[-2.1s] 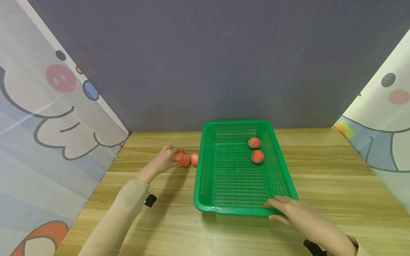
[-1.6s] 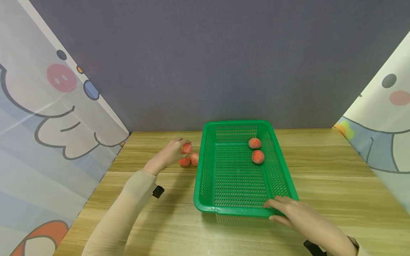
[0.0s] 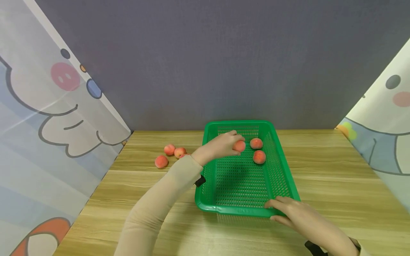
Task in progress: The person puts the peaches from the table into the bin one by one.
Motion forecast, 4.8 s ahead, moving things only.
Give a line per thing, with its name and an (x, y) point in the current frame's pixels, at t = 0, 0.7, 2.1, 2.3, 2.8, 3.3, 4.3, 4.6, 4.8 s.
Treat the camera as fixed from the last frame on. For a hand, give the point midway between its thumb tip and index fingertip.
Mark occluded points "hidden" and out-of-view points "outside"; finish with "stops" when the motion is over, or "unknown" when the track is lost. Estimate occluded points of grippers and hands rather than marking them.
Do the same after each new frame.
pink peach: (239, 146) (256, 153) (263, 169) (264, 170) stops
left hand: (244, 149) (262, 157) (269, 174) (269, 176) stops

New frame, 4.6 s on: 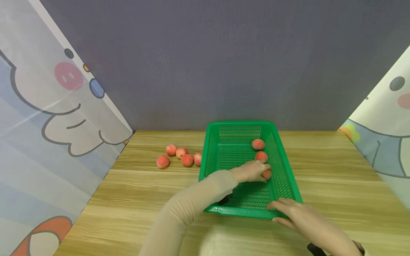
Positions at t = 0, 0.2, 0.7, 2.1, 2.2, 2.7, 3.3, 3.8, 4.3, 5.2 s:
left hand: (272, 179) (272, 179) (274, 180) (281, 174) (280, 172) (273, 165) (257, 151) (243, 142) (223, 134) (200, 140)

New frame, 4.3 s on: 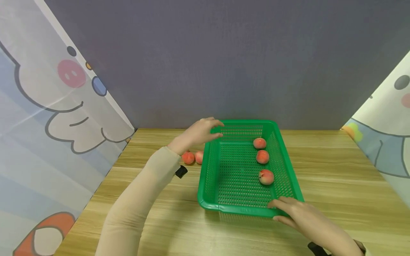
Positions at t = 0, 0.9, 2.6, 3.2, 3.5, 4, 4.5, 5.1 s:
pink peach: (199, 157) (199, 157) (200, 156) (201, 156) (201, 156) (200, 155) (197, 151) (194, 148)
left hand: (224, 132) (201, 138) (204, 155) (202, 159) (201, 160) (202, 158) (197, 152) (194, 148)

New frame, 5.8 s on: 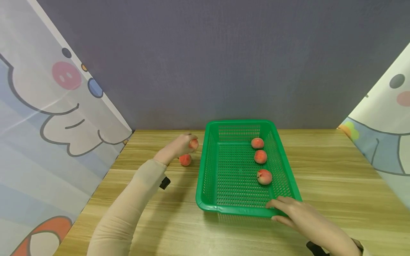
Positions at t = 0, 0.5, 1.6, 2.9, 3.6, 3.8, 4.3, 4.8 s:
pink peach: (193, 144) (201, 142) (223, 142) (251, 154) (262, 164) (263, 167) (268, 177) (269, 185)
left hand: (195, 145) (203, 144) (227, 144) (256, 157) (265, 168) (267, 171) (273, 183) (274, 193)

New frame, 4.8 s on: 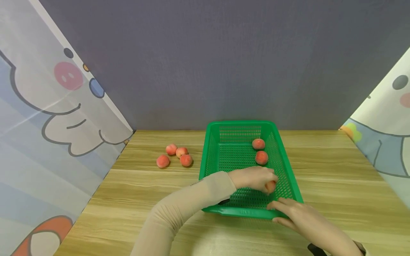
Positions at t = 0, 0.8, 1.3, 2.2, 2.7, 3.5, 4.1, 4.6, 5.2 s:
pink peach: (270, 186) (273, 194) (272, 197) (270, 198) stops
left hand: (275, 194) (277, 203) (276, 209) (276, 209) (276, 208) (270, 194) (263, 180) (252, 171) (231, 157)

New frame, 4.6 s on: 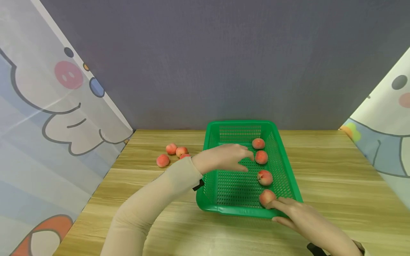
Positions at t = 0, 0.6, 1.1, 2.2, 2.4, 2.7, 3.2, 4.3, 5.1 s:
left hand: (252, 170) (231, 157) (213, 145) (189, 149) (188, 152) (188, 156) (187, 158) (185, 164) (186, 164)

